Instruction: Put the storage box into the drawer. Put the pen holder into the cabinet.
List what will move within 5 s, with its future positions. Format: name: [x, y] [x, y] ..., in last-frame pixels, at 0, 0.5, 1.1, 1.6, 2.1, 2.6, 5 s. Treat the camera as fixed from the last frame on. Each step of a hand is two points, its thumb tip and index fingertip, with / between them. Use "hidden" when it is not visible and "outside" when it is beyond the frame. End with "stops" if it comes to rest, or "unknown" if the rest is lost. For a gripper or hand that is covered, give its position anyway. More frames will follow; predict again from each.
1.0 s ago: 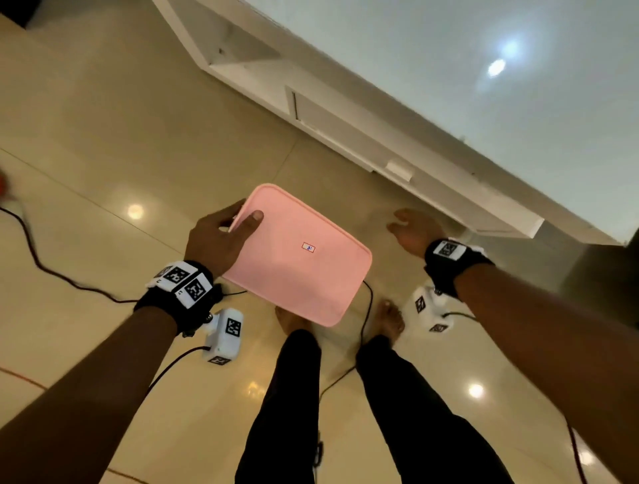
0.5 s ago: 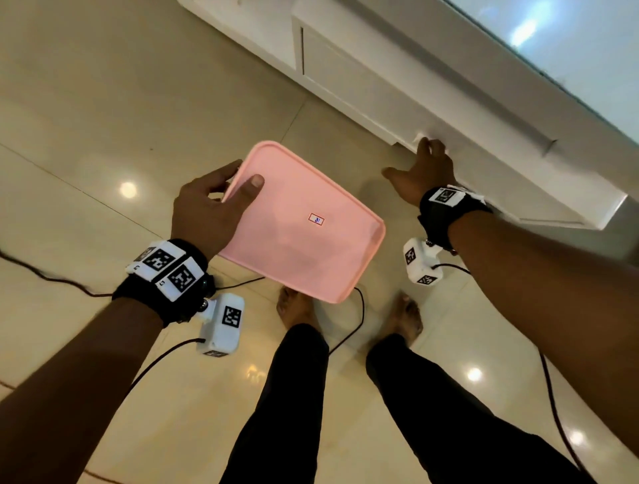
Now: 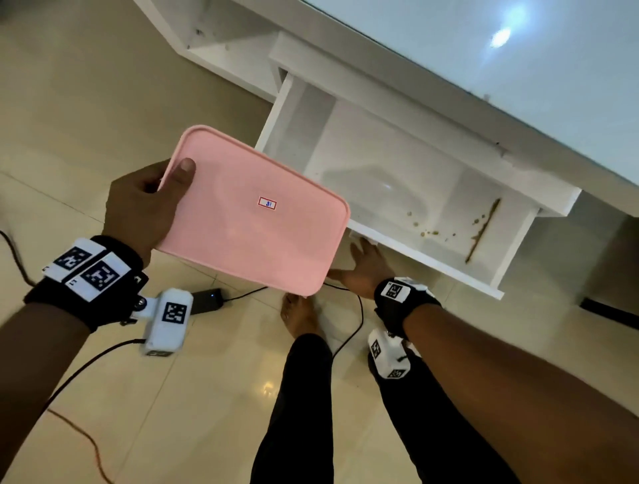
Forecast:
pink storage box: [255, 211] [332, 148] [337, 162] [329, 161] [329, 161] hidden hidden
white drawer: [389, 190] [394, 194] [394, 194] [394, 194] [392, 191] [406, 149] [399, 140]
left hand: [186, 162]/[185, 162] [284, 92]/[277, 104] [301, 119]/[291, 120] [282, 140]/[282, 134] [289, 220]/[289, 224] [291, 234]/[294, 237] [208, 132]/[202, 118]
right hand: [325, 272]/[352, 243] [377, 266]/[386, 234] [366, 278]/[387, 244] [356, 282]/[367, 248] [344, 273]/[366, 242] [380, 187]/[406, 164] [286, 123]/[296, 71]

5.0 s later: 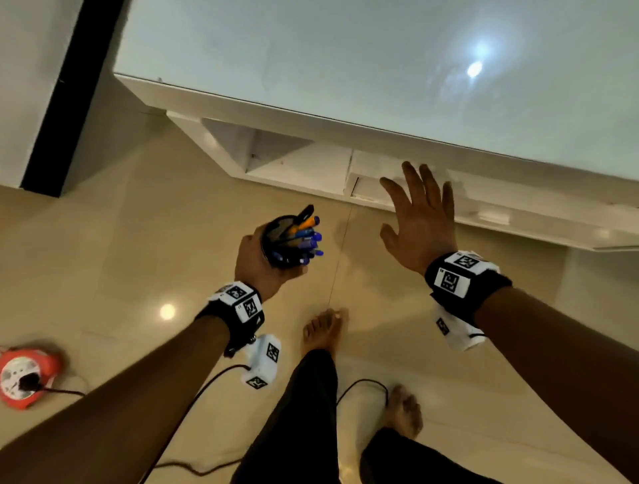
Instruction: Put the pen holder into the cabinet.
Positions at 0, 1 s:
black mesh pen holder with pens: [288, 242] [312, 153]
left hand: [309, 257]/[290, 240] [313, 177]/[294, 164]
right hand: [385, 229]/[387, 181] [392, 192]/[398, 161]

